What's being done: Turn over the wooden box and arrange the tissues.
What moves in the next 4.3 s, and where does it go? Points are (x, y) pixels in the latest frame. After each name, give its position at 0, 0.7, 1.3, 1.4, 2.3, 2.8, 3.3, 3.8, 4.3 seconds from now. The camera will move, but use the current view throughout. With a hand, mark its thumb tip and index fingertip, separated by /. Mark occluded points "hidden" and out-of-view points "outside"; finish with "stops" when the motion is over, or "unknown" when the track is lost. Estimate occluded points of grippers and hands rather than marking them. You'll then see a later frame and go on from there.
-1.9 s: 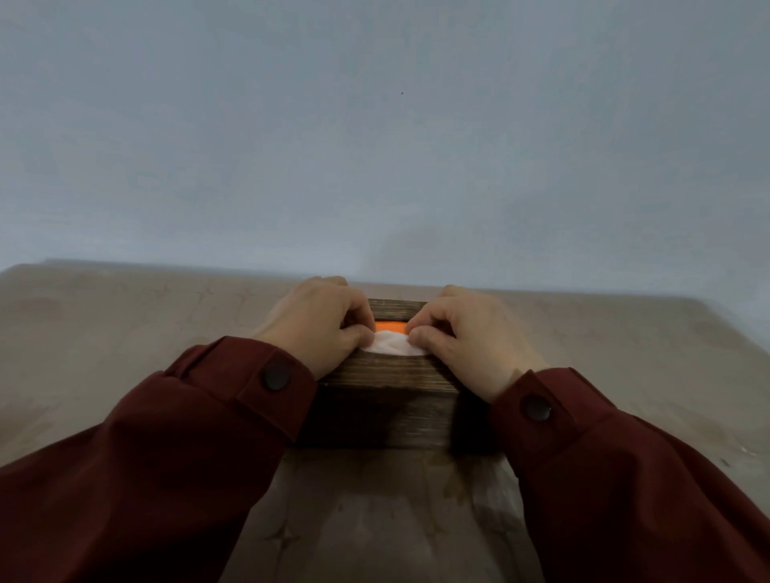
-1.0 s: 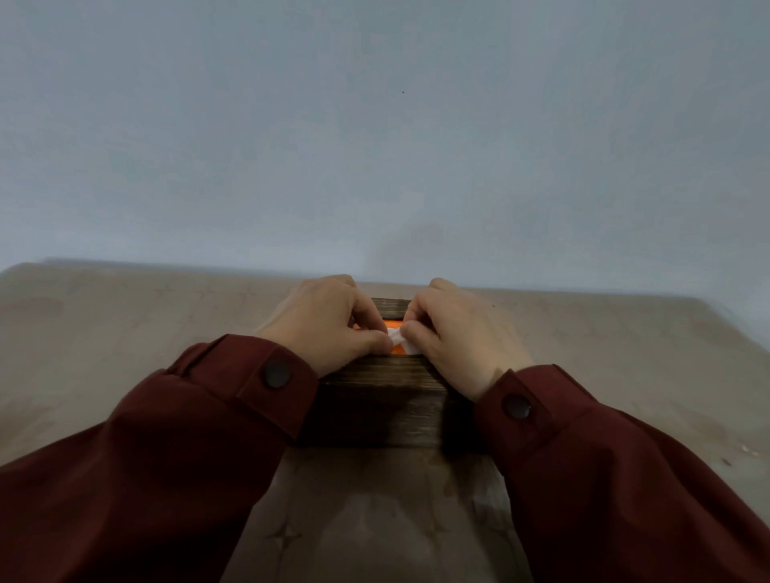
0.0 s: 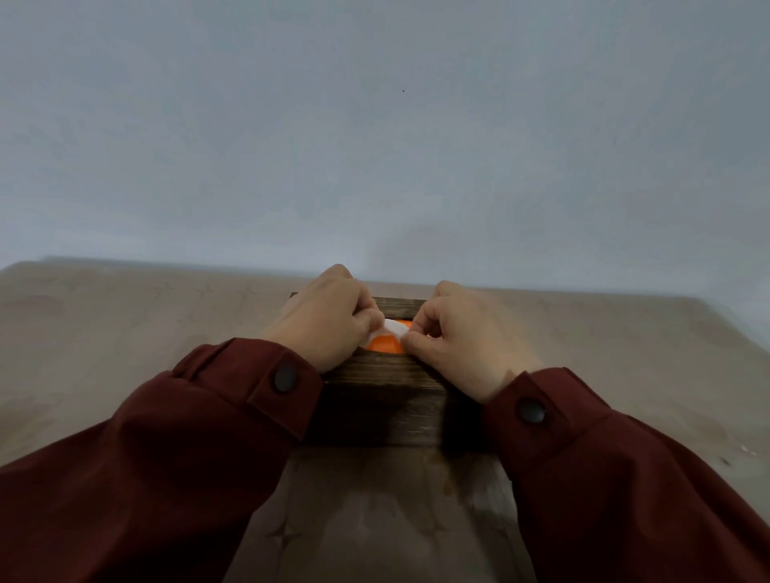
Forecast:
left hand: (380, 312)/(381, 326) (386, 339)/(360, 325) (372, 323)/(361, 313) (373, 325)/(366, 323) (340, 270)/(344, 284) (320, 246)/(327, 282) (276, 265)/(292, 298) (328, 315)/(328, 279) (353, 301)/(353, 301)
right hand: (399, 330)/(413, 347) (422, 290)/(427, 302) (425, 280)/(430, 289) (425, 278)/(430, 288) (455, 279)/(455, 292) (484, 268)/(476, 290) (517, 288)/(498, 285) (439, 361)/(446, 319) (453, 323)/(451, 338)

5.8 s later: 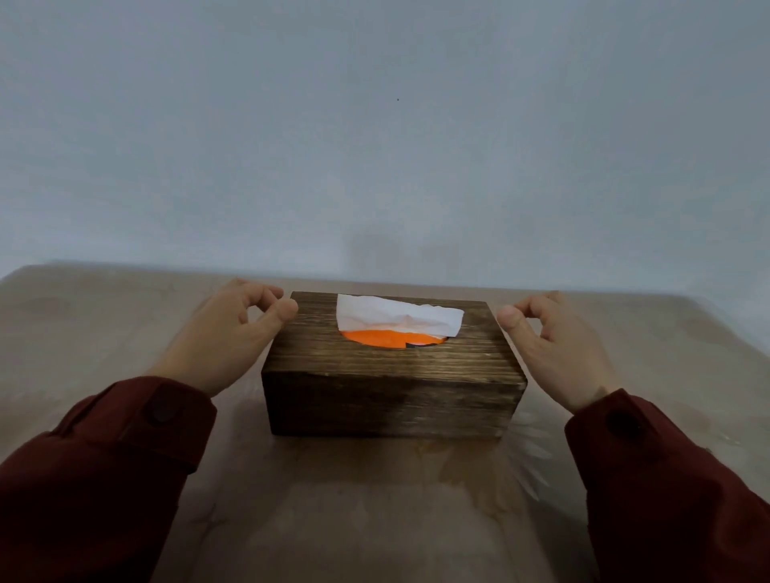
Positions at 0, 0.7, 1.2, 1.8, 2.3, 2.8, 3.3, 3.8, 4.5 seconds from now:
wooden tissue box: (392, 368) (392, 368) (391, 365) (381, 346) (378, 331) (377, 319) (377, 312) stops
white tissue: (397, 316) (397, 316) (397, 316) (386, 299) (382, 287) (381, 276) stops
left hand: (294, 298)/(286, 320) (302, 422)/(285, 322) (298, 417)/(304, 353) (296, 392)/(302, 337) (296, 372)/(300, 323) (298, 358)/(306, 311) (301, 351)/(307, 305) (299, 347)/(301, 305) (276, 290)/(268, 302)
right hand: (500, 304)/(501, 324) (465, 424)/(487, 327) (469, 426)/(471, 363) (456, 403)/(456, 337) (449, 384)/(453, 326) (445, 371)/(448, 316) (443, 361)/(446, 309) (447, 345)/(448, 308) (468, 295)/(470, 291)

